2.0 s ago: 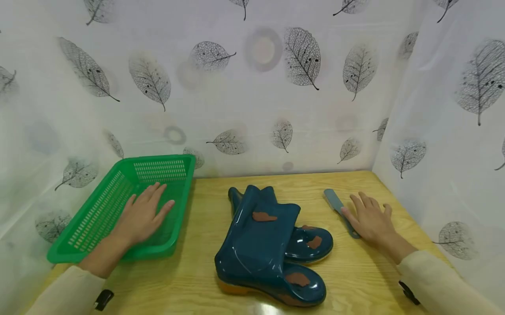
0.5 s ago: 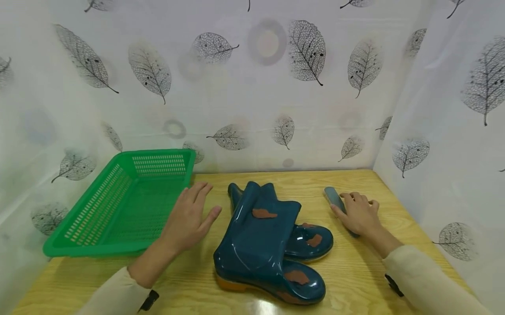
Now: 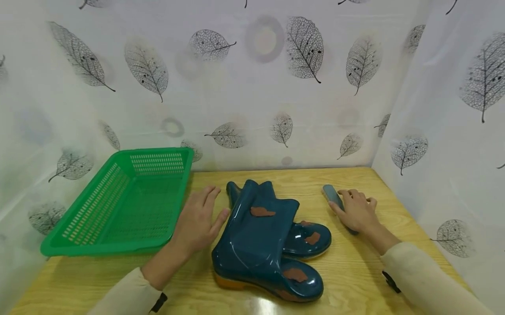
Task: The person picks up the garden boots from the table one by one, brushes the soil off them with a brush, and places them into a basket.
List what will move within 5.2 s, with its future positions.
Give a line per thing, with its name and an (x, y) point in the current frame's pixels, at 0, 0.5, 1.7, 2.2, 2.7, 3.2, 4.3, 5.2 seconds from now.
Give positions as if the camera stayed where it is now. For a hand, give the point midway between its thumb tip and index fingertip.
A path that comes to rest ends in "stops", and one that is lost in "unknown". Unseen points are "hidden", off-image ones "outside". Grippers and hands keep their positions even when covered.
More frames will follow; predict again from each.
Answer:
dark teal rubber boot: (258, 247) (258, 247) (258, 247) (260, 245) (260, 245) (262, 245) (262, 218) (262, 213)
dark teal rubber boot: (295, 236) (295, 236) (295, 236) (295, 236) (295, 236) (295, 236) (289, 208) (288, 204)
gray-blue scrub brush: (338, 205) (338, 205) (337, 203) (336, 202) (336, 201) (336, 200) (338, 196) (337, 191)
left hand: (223, 200) (230, 205) (239, 226) (246, 243) (246, 245) (247, 249) (248, 222) (249, 222)

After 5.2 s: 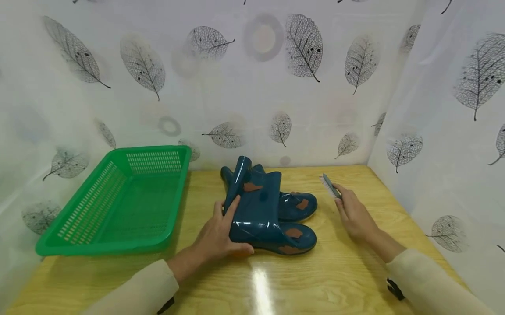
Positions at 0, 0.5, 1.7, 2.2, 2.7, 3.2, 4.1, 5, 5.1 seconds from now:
gray-blue scrub brush: (335, 191) (331, 197) (324, 212) (320, 213) (320, 214) (322, 212) (307, 242) (307, 254) (307, 256)
left hand: (247, 221) (246, 215) (253, 234) (252, 227) (254, 230) stops
right hand: (335, 191) (332, 197) (325, 213) (322, 215) (322, 215) (323, 214) (308, 246) (310, 259) (311, 259)

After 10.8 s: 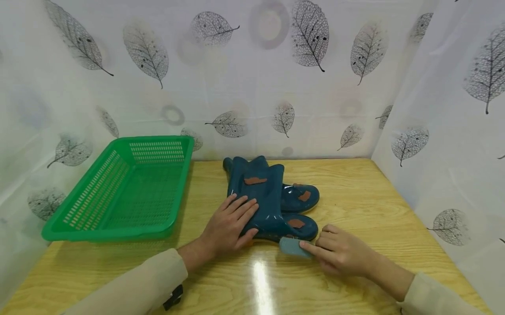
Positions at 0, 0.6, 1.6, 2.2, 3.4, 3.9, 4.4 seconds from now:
gray-blue scrub brush: (304, 249) (306, 242) (309, 241) (310, 233) (302, 249) (305, 249) (306, 247)
right hand: (308, 251) (310, 246) (313, 242) (315, 236) (306, 252) stops

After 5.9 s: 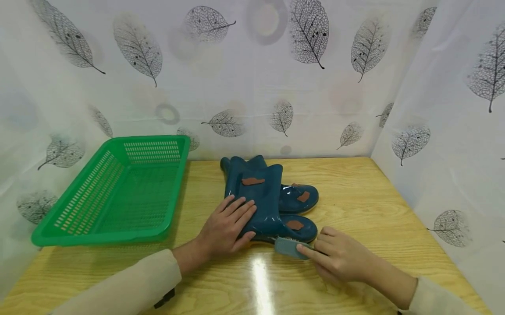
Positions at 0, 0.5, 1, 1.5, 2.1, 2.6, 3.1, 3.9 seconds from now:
gray-blue scrub brush: (300, 250) (298, 254) (294, 252) (304, 253) (310, 255) (311, 257) (309, 251) (309, 251)
right hand: (305, 255) (304, 259) (301, 258) (308, 258) (315, 261) (318, 264) (314, 257) (314, 256)

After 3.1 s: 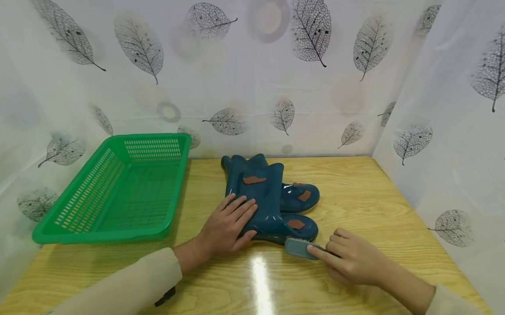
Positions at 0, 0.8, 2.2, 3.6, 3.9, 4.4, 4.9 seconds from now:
gray-blue scrub brush: (310, 250) (310, 250) (314, 253) (323, 254) (316, 259) (323, 254) (335, 250)
right hand: (315, 256) (315, 255) (320, 260) (329, 261) (323, 264) (330, 261) (342, 255)

